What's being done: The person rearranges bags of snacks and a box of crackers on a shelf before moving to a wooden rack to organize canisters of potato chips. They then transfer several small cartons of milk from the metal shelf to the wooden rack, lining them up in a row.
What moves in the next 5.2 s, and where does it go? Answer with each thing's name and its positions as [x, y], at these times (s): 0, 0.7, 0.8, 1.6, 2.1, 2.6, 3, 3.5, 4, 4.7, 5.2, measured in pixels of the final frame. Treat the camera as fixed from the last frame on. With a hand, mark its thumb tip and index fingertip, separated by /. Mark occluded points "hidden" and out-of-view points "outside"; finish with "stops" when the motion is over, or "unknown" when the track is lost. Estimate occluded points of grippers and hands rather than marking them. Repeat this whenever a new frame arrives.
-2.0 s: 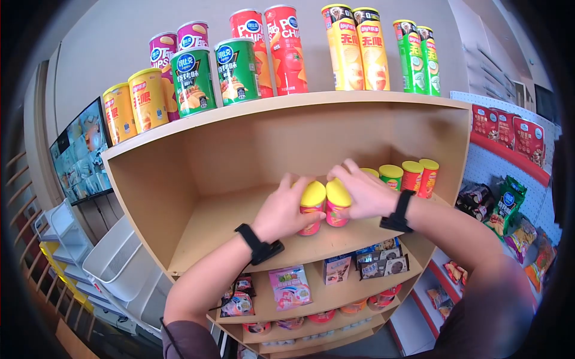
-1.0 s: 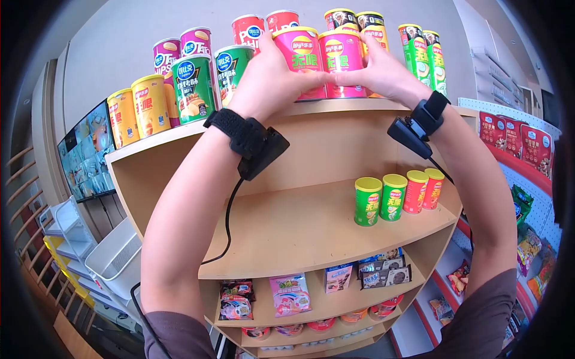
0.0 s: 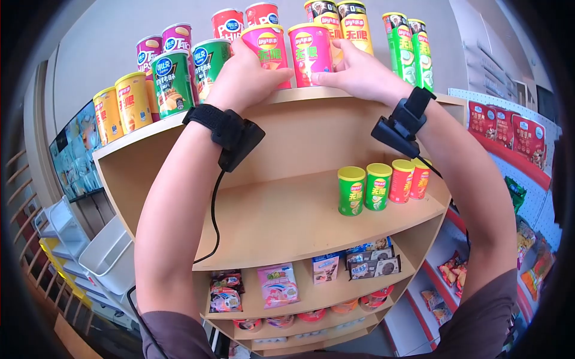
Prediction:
short green Lay's chip canister: [351, 190] [351, 190] [351, 190] [352, 194] [381, 63] [359, 53] [360, 54] [359, 55] [359, 54] [354, 58] [354, 58]
short green Lay's chip canister: [377, 187] [377, 187] [377, 187] [378, 188] [433, 138] [391, 57] [387, 60] stops
short red Lay's chip canister: [401, 181] [401, 181] [401, 181] [401, 181] [401, 181] [401, 181] [401, 181] [401, 181] [401, 181] [425, 174] [406, 183]
left hand: [290, 73]/[240, 48] [338, 140]/[343, 120] [357, 175]/[355, 152] [359, 200]/[353, 170] [411, 69]/[367, 11] [382, 47]/[335, 13] [381, 70]/[341, 23] [381, 73]/[337, 26] [380, 71]/[343, 29] [428, 169]/[424, 146] [417, 186]/[406, 161]
right hand: [314, 79]/[332, 43] [383, 183]/[377, 164] [387, 194]/[378, 166] [376, 190]/[373, 170] [442, 134]/[427, 97] [390, 41]/[388, 28] [385, 57]/[379, 37] [386, 59]/[382, 39] [384, 61]/[383, 39] [431, 182]/[424, 158] [424, 189]/[414, 161]

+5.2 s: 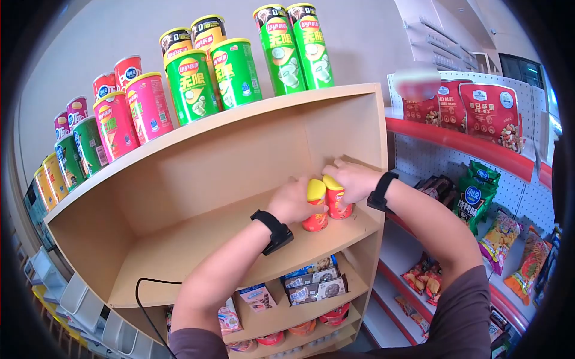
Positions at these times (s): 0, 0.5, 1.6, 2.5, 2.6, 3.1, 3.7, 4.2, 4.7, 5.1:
short red Lay's chip canister: [314, 206] [317, 59] [296, 58] [303, 54] [306, 59] [306, 59] hidden hidden hidden hidden
short red Lay's chip canister: [338, 197] [371, 44] [336, 58] [335, 57] [334, 58] [322, 62] hidden hidden hidden hidden
left hand: [326, 209]/[313, 179] [350, 56]/outside [318, 77]/[284, 60] [316, 75]/[266, 37] [316, 71]/[277, 34] [290, 331]/[285, 315] [254, 350]/[253, 344] outside/[257, 358] outside outside
right hand: [344, 207]/[327, 175] [372, 49]/[372, 2] [332, 66]/[348, 43] [336, 67]/[346, 47] [340, 66]/[350, 44] [340, 290]/[341, 283] [313, 342]/[312, 336] outside outside outside

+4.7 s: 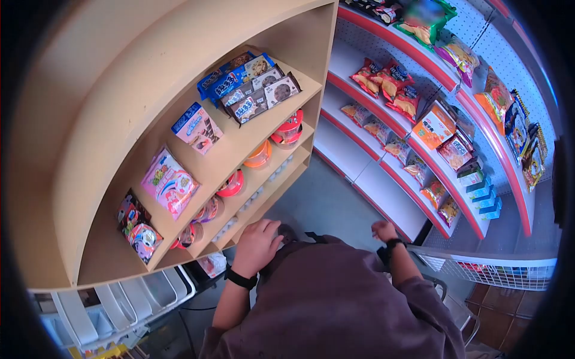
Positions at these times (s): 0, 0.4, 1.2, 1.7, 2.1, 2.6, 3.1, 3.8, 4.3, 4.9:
left hand: [282, 238]/[279, 224] [309, 276]/[304, 264] [362, 274]/[362, 261] [380, 266]/[380, 253] [381, 269]/[382, 256] [368, 261]/[370, 248] [336, 225]/[337, 210] [368, 212]/[366, 198] [392, 233]/[387, 221] [399, 233]/[394, 223]
right hand: [373, 227]/[372, 230] [378, 250]/[380, 251] [394, 280]/[394, 281] [397, 284]/[396, 284] [390, 291]/[390, 290] [386, 289]/[384, 290] [377, 267]/[376, 267] [466, 215]/[473, 209] [477, 197]/[483, 172] [483, 200]/[494, 185]

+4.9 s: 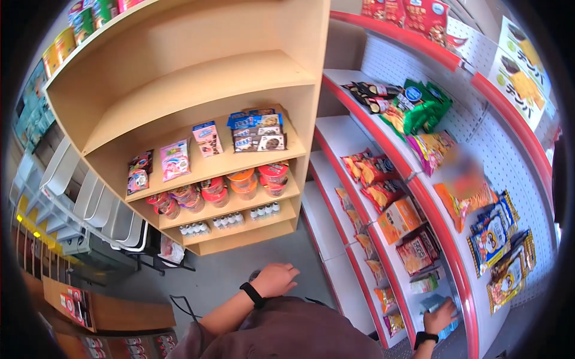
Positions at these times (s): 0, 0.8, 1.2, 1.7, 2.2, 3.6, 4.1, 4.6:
small blue milk carton: hidden [244, 174] [139, 91] [142, 95] [147, 85] stops
small blue milk carton: [433, 306] [229, 191] [142, 76] [146, 85] [173, 78] [168, 80] stops
left hand: [295, 284]/[297, 274] [238, 208]/[228, 161] [153, 102]/[149, 78] [156, 105]/[150, 87] [153, 97]/[151, 87] [151, 96]/[148, 89] [140, 92]/[134, 86] unknown
right hand: [429, 313]/[449, 298] [233, 197]/[216, 150] [142, 90]/[143, 58] [139, 102]/[146, 87] [168, 91]/[176, 75] [170, 95]/[174, 79] [183, 111]/[187, 89] unknown

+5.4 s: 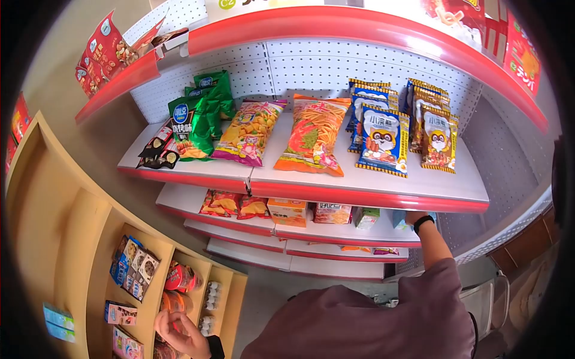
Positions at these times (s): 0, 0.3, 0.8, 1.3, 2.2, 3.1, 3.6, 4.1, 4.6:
small blue milk carton: [400, 220] [397, 219] [313, 287] outside hidden hidden hidden hidden hidden
small blue milk carton: hidden hidden [306, 273] [118, 353] [55, 299] stops
left hand: [178, 317]/[163, 309] [197, 307]/[183, 298] [269, 314]/[246, 276] [154, 357]/[113, 344] unknown
right hand: [406, 217]/[405, 201] [408, 225]/[408, 206] [328, 291]/[323, 255] outside/[112, 335] [61, 305]/[49, 284] [69, 308]/[60, 293] stops

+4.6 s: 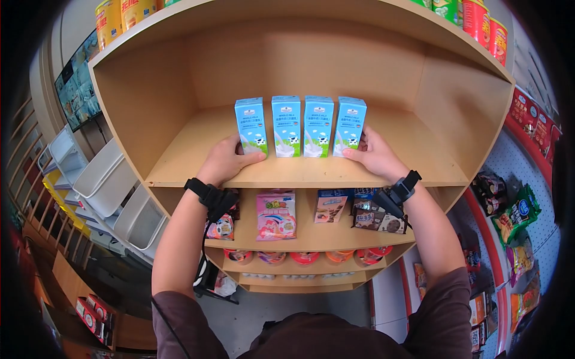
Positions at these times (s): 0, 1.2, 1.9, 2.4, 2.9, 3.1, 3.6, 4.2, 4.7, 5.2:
small blue milk carton: hidden hidden hidden hidden outside [443, 346] [285, 273] [207, 142] [219, 133] [219, 132]
small blue milk carton: hidden hidden hidden hidden [472, 349] [449, 323] [368, 244] [385, 135] [377, 129] [376, 129]
left hand: [263, 156]/[251, 146] [365, 311]/[368, 302] [420, 358]/[427, 351] [435, 356]/[439, 348] outside/[476, 337] [424, 347]/[443, 301] [308, 284]/[295, 243] [234, 155]/[213, 132] [239, 158]/[228, 130] [229, 155]/[222, 132]
right hand: [342, 150]/[344, 129] outside unknown

